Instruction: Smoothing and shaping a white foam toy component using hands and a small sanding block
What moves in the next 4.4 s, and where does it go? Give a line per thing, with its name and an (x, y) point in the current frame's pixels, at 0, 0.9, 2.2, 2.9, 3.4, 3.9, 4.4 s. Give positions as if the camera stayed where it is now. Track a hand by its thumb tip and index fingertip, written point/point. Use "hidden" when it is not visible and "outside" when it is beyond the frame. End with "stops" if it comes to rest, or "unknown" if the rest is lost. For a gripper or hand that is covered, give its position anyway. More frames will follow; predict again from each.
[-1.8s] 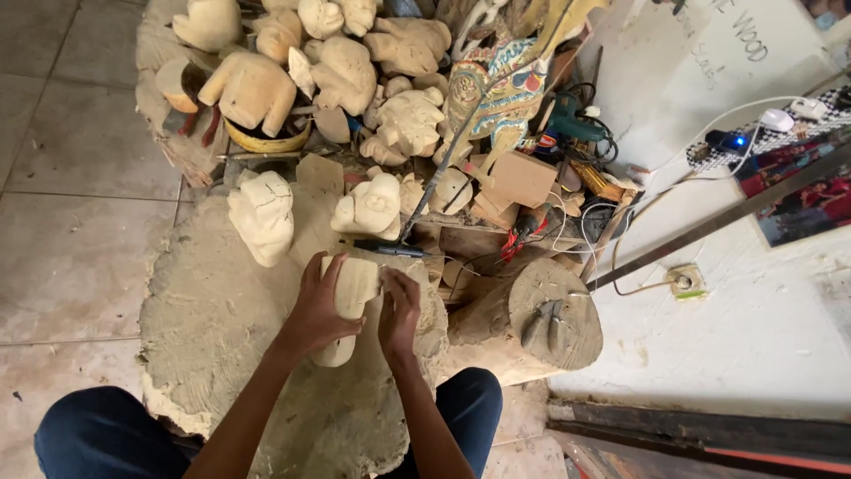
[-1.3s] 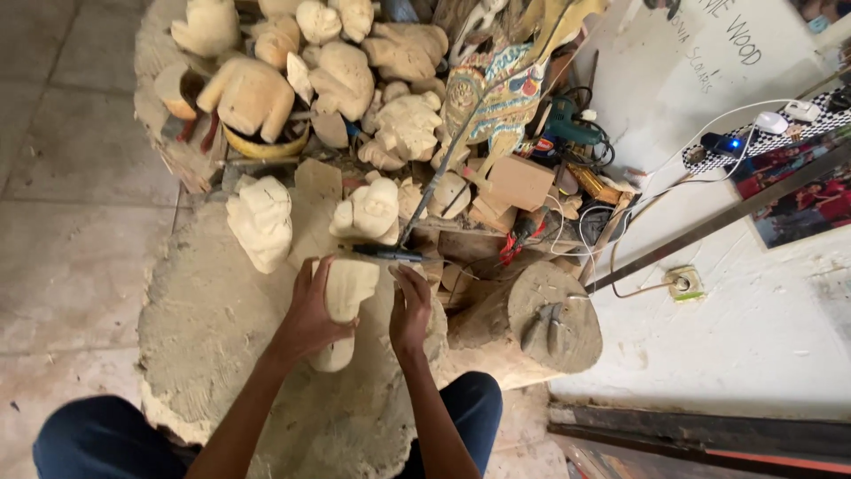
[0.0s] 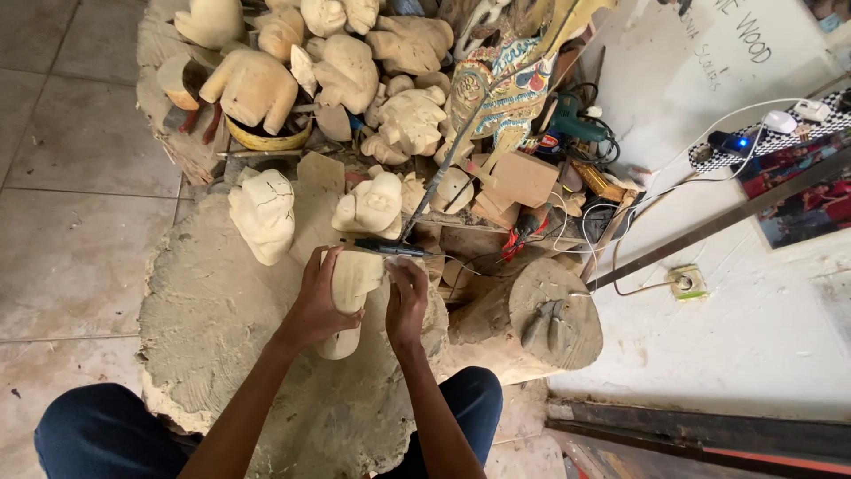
small grey sanding pad: (391, 266) (390, 266) (394, 267) (373, 277) stops
left hand: (364, 316)/(343, 243) (366, 316)/(345, 243) (365, 314)/(345, 242) (360, 324)/(351, 251) (375, 331)/(348, 252) (371, 327)/(349, 253) (346, 276)/(347, 253)
right hand: (393, 277)/(385, 264) (393, 275)/(386, 262) (398, 277)/(393, 264) (379, 286)/(369, 273) (384, 286)/(376, 274) (380, 284)/(371, 273) (385, 287)/(378, 272)

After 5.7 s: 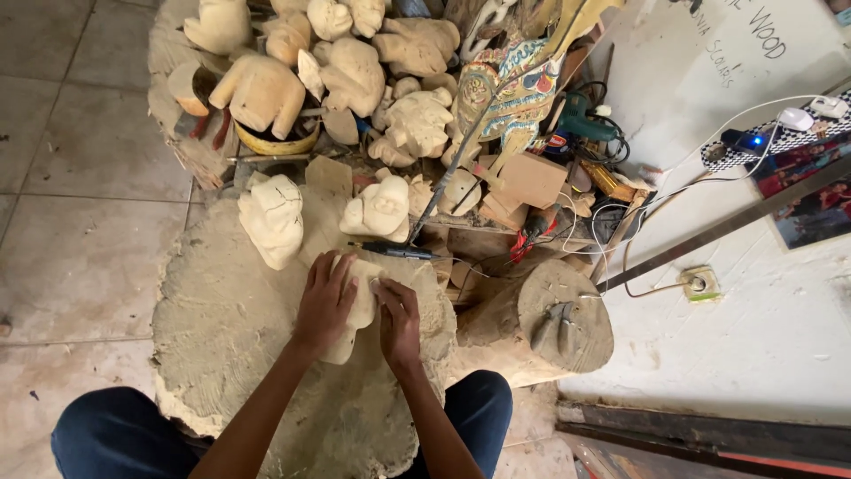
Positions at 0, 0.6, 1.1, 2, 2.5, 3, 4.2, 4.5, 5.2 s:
small grey sanding pad: (376, 285) (389, 279) (388, 276) (389, 279) (393, 287) (407, 285) (384, 283) (377, 285) (373, 286)
left hand: (355, 281)/(353, 256) (356, 279)/(354, 254) (355, 280)/(353, 255) (355, 281)/(353, 255) (360, 285)/(351, 256) (392, 341)/(357, 270) (369, 335)/(349, 264) stops
right hand: (384, 298)/(374, 286) (394, 293)/(387, 277) (392, 288)/(385, 274) (393, 290)/(386, 275) (398, 299)/(393, 285) (413, 293)/(405, 280) (383, 291)/(378, 283) (381, 296)/(374, 286) (372, 298)/(366, 288)

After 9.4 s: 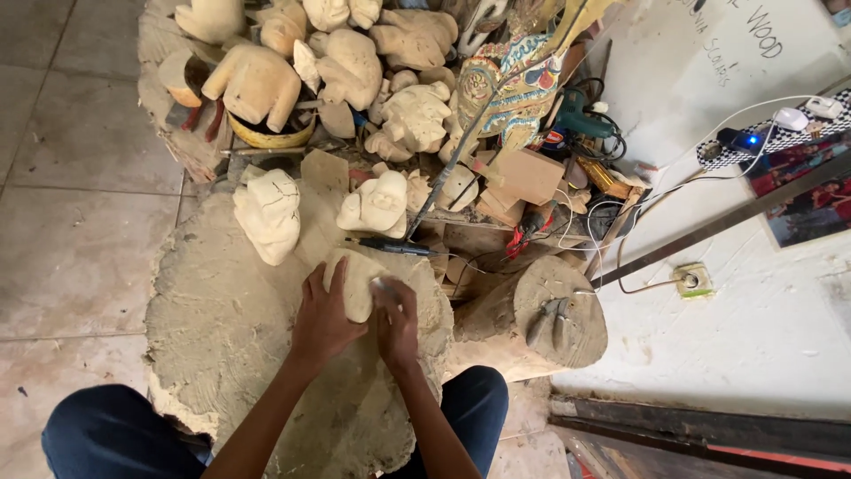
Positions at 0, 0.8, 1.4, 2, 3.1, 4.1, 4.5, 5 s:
right hand: (380, 298)/(372, 284) (396, 287)/(389, 275) (375, 284)/(367, 273) (392, 292)/(384, 277) (372, 312)/(365, 301) (373, 305)/(368, 294) (375, 301)/(368, 296) (375, 294)/(365, 290)

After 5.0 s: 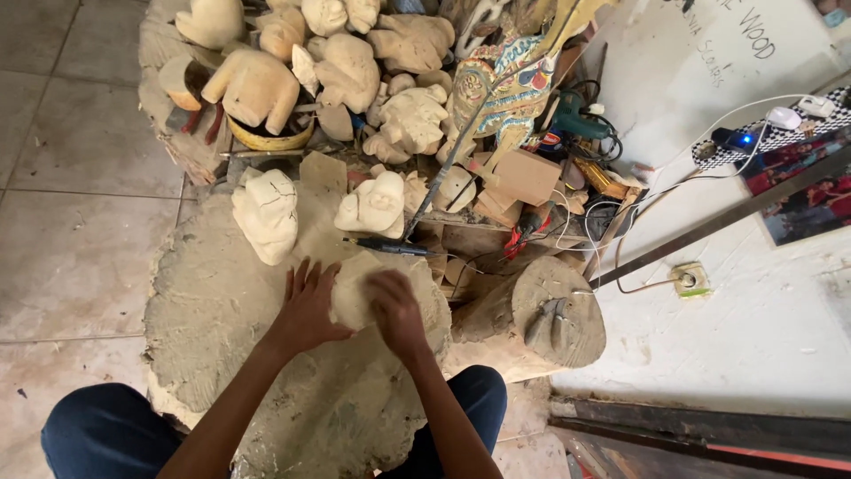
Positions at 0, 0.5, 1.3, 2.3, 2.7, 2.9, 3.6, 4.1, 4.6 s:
pale carved toy block: (356, 291) (355, 292) (354, 278) (353, 279) (353, 273) stops
small grey sanding pad: (371, 285) (376, 277) (379, 271) (367, 271) (380, 257) (389, 263) (368, 272) (361, 272) (374, 267)
left hand: (355, 337)/(337, 264) (354, 338)/(340, 259) (357, 316)/(332, 256) stops
right hand: (372, 294)/(363, 290) (375, 286)/(370, 277) (367, 290)/(360, 278) (365, 283)/(358, 274) (383, 270)/(374, 258) (380, 274)/(375, 267) (367, 282)/(359, 271) (361, 288)/(353, 276) (372, 279)/(368, 270)

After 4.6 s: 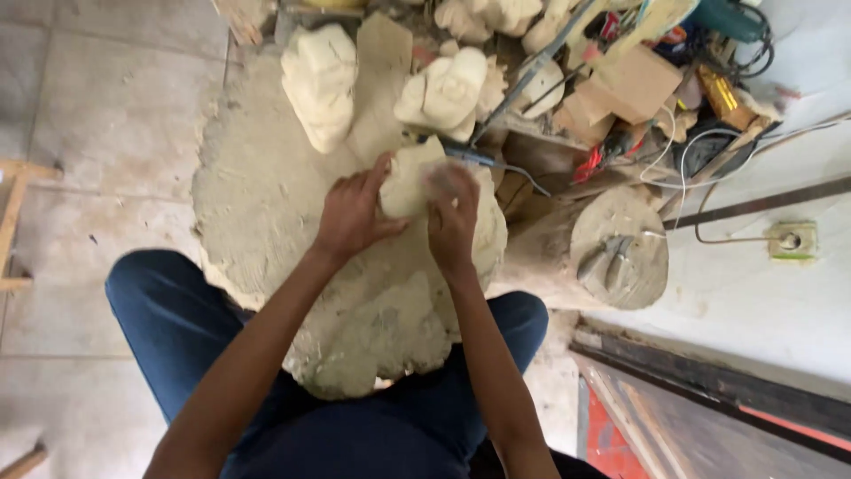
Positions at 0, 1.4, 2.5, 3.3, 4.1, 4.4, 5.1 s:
small grey sanding pad: (435, 177) (445, 165) (416, 172) (418, 169) (424, 182) (435, 177) (420, 176)
right hand: (431, 191)/(427, 180) (445, 178)/(435, 158) (416, 185)/(404, 177) (411, 185)/(402, 173) (419, 196)/(413, 184) (428, 188)/(423, 177) (410, 195)/(403, 186)

